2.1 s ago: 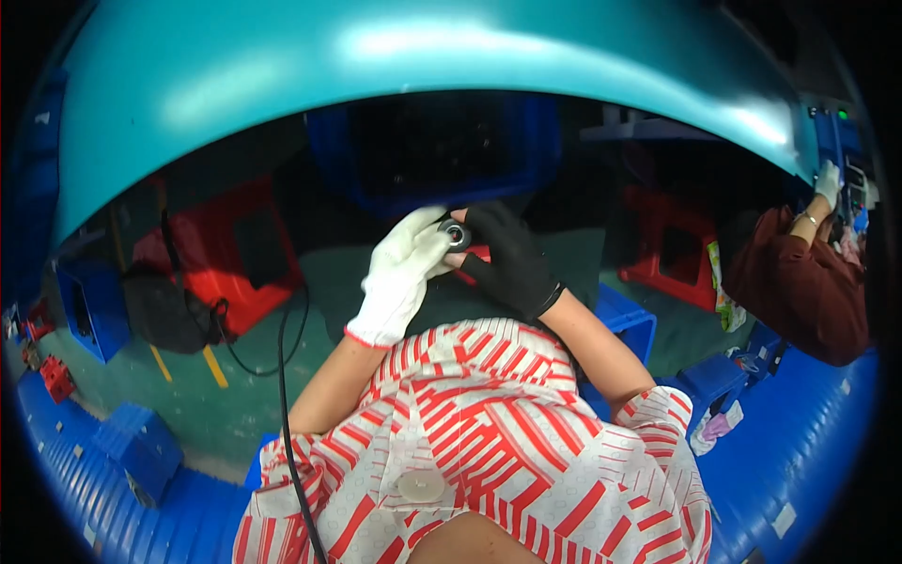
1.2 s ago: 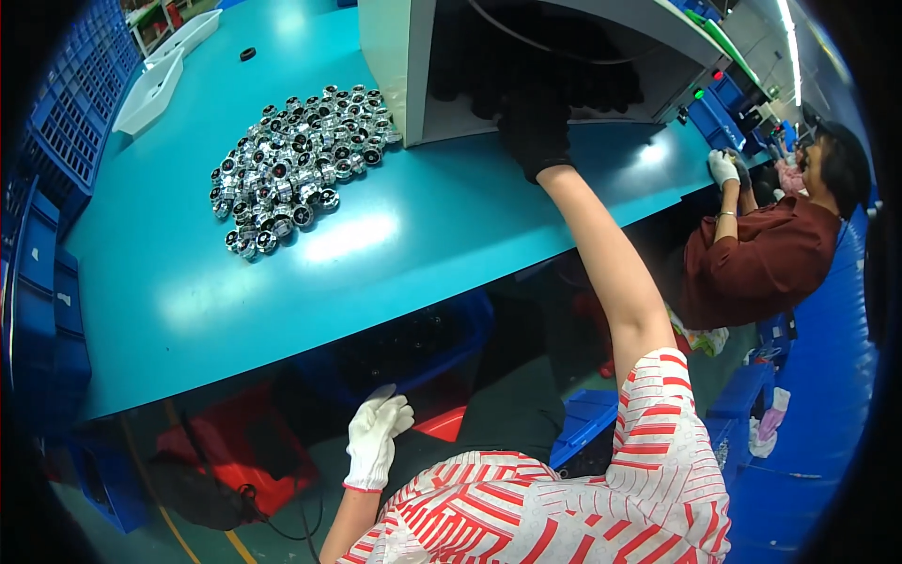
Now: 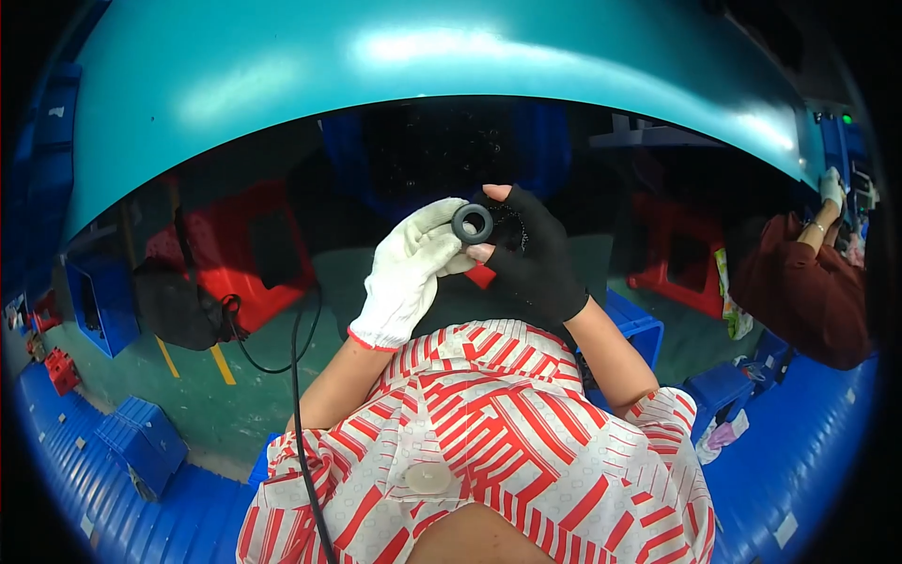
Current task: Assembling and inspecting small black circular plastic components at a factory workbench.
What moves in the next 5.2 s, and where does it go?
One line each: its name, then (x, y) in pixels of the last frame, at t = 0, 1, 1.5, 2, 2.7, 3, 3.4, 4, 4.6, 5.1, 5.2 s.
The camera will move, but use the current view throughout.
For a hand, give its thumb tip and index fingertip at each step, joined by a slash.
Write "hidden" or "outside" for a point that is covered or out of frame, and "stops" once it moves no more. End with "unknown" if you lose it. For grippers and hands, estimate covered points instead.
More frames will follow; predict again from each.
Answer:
black rubber tire: (472, 224) (464, 235) (460, 234) (441, 228) (435, 215) (443, 226) (470, 223) (465, 232) (461, 238) (467, 229) (468, 229)
chrome wheel hub: outside outside outside outside outside (493, 85) (481, 227) (471, 242) (470, 234) stops
left hand: (456, 234)/(464, 204) (440, 226)/(471, 203) (457, 245)/(472, 205) (440, 238)/(451, 199) (397, 211)/(457, 176) (425, 232)/(458, 184) (461, 229)/(485, 194) (490, 251)/(456, 184) (475, 242)/(468, 214) (468, 232)/(462, 199) (471, 232)/(469, 205)
right hand: (480, 251)/(487, 188) (468, 257)/(469, 207) (477, 254)/(469, 200) outside outside (509, 113)/(503, 69) (489, 245)/(489, 219) (489, 244)/(482, 216) (479, 253)/(477, 228) (479, 250)/(476, 207) (478, 252)/(476, 210)

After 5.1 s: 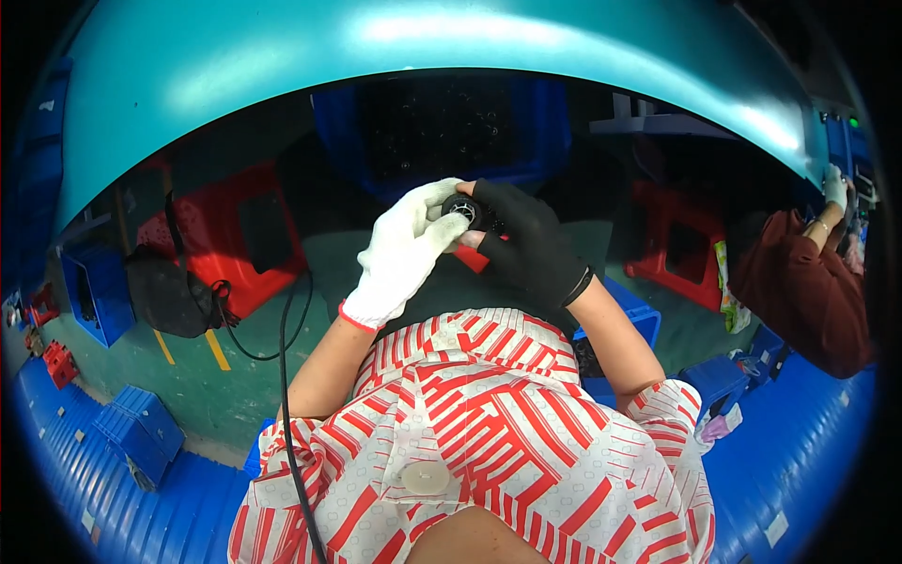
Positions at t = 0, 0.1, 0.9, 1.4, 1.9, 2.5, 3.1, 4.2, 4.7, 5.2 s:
black rubber tire: (461, 213) (462, 214) (468, 218) (461, 219) (472, 223) (471, 236) (476, 233) (474, 229) (484, 206) (481, 219)
chrome wheel hub: (462, 213) (463, 214) (468, 218) (470, 221) (471, 224) (469, 235) (475, 232) (474, 229) (483, 206) (480, 219)
left hand: (462, 216)/(457, 182) (465, 216)/(464, 189) (472, 225)/(467, 193) (473, 224)/(464, 198) (483, 233)/(477, 188) (479, 237)/(470, 191) (484, 237)/(473, 185) (467, 223)/(465, 187) (441, 206)/(425, 162) (487, 248)/(475, 183)
right hand: (473, 236)/(471, 191) (472, 237)/(470, 193) (469, 245)/(470, 194) (472, 239)/(470, 203) (471, 248)/(475, 199) (476, 261)/(477, 217) (475, 251)/(478, 211) (468, 255)/(472, 205) (499, 210)/(484, 193) (515, 203)/(473, 225)

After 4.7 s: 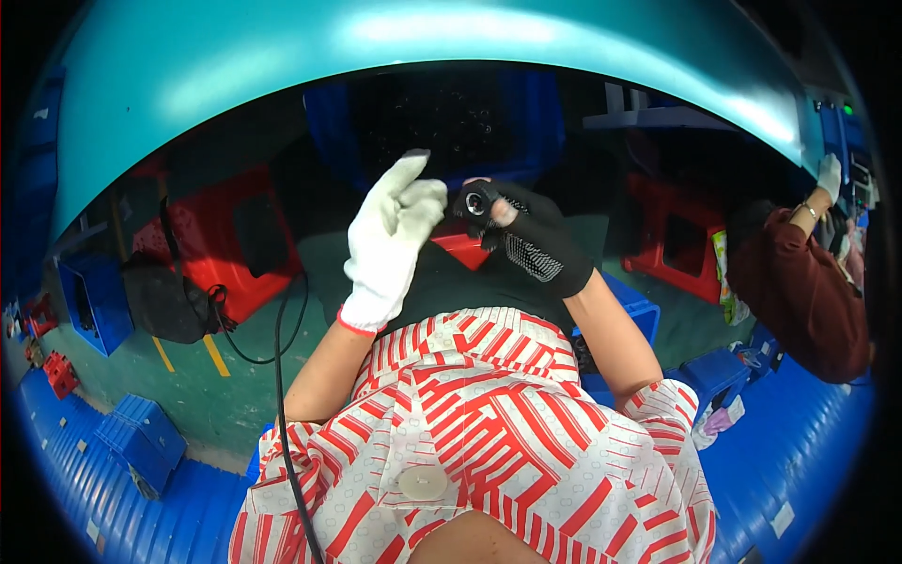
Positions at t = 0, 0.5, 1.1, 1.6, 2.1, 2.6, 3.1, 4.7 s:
black rubber tire: hidden hidden outside outside (475, 223) (451, 226) (446, 209) (440, 207)
left hand: (433, 203)/(416, 160) (481, 245)/(467, 179) (429, 210)/(403, 172) (439, 221)/(421, 176) (485, 264)/(469, 187) (469, 260)/(445, 187) (432, 219)/(441, 192) (424, 213)/(437, 187)
right hand: (492, 206)/(477, 190) (508, 199)/(466, 222) (541, 164)/(547, 132) outside (508, 203)/(460, 216) (488, 216)/(451, 218) (449, 238)/(458, 188) (452, 242)/(456, 172)

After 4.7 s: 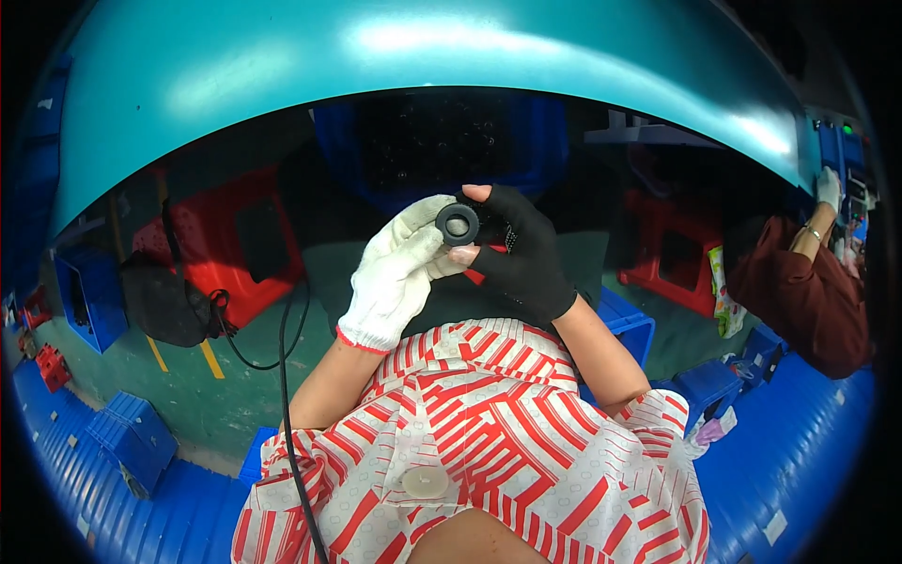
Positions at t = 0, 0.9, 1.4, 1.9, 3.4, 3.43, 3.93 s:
black rubber tire: (457, 224) (460, 227) (460, 226) (454, 222) (444, 214) (442, 212) (456, 220)
chrome wheel hub: hidden hidden hidden hidden outside outside (471, 232)
left hand: (436, 227)/(449, 201) (440, 231)/(455, 200) (442, 231)/(449, 197) (444, 230)/(447, 191) (428, 220)/(437, 184) (426, 220)/(435, 183) (452, 236)/(453, 192)
right hand: (462, 256)/(469, 188) (454, 251)/(460, 197) (455, 256)/(454, 198) (466, 246)/(465, 191) outside outside (481, 247)/(488, 224)

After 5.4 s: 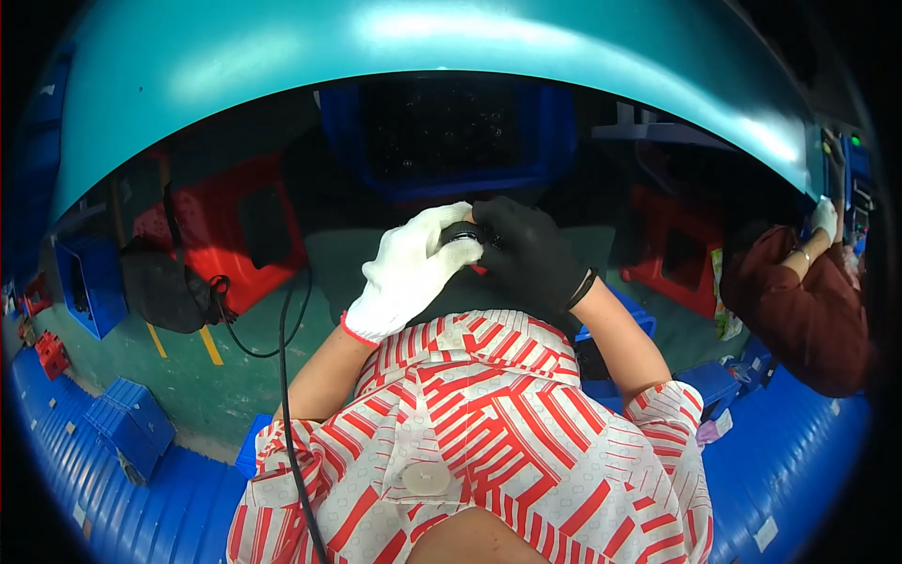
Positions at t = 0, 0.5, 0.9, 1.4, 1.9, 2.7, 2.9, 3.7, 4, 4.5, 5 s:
black rubber tire: (461, 234) (459, 226) (456, 204) (455, 214) (459, 218) (455, 221) (457, 229) (462, 226) (463, 222) (463, 227) (467, 228)
chrome wheel hub: (462, 238) (460, 221) (458, 207) hidden hidden hidden (457, 229) (464, 224) stops
left hand: (474, 246)/(464, 210) (468, 231)/(461, 197) (442, 201)/(461, 188) (464, 215)/(458, 190) (471, 221)/(466, 198) (472, 229)/(462, 192) (472, 230)/(459, 188) (476, 232)/(471, 194) (471, 223)/(466, 190) (473, 228)/(470, 196) (478, 232)/(467, 190)
right hand: (477, 249)/(473, 223) (475, 235)/(471, 211) (470, 225)/(471, 191) (464, 237)/(461, 195) (468, 236)/(470, 208) (463, 245)/(464, 210) (466, 254)/(465, 207) stops

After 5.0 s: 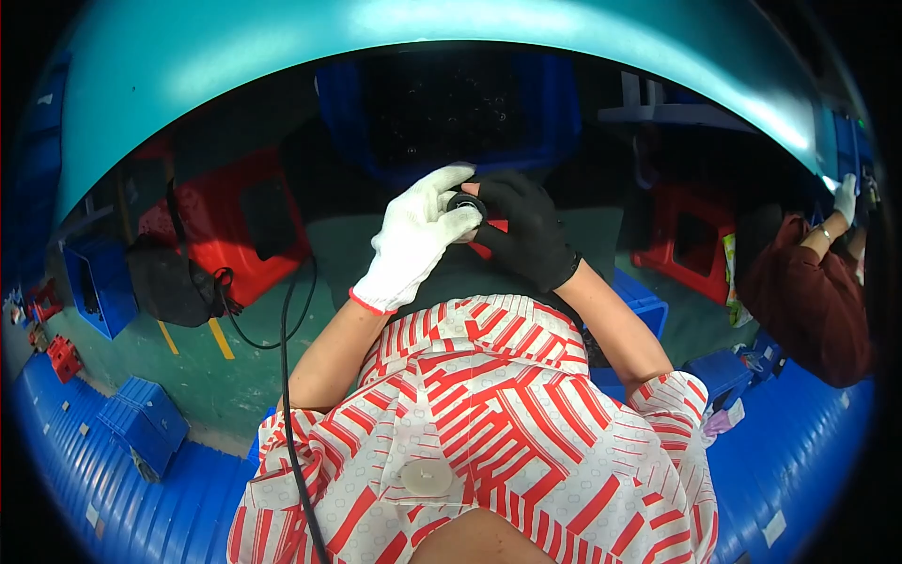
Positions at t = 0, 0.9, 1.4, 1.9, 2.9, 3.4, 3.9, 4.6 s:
left hand: (477, 213)/(466, 171) (477, 207)/(466, 172) (475, 208)/(464, 169) (487, 214)/(472, 162) (485, 216)/(472, 163) (464, 196)/(467, 168) (431, 189)/(433, 180) (437, 194)/(440, 183)
right hand: (470, 233)/(469, 188) (467, 227)/(470, 182) (461, 231)/(463, 187) (468, 220)/(472, 188) (464, 227)/(475, 186) (469, 224)/(476, 174) (529, 163)/(532, 127) outside

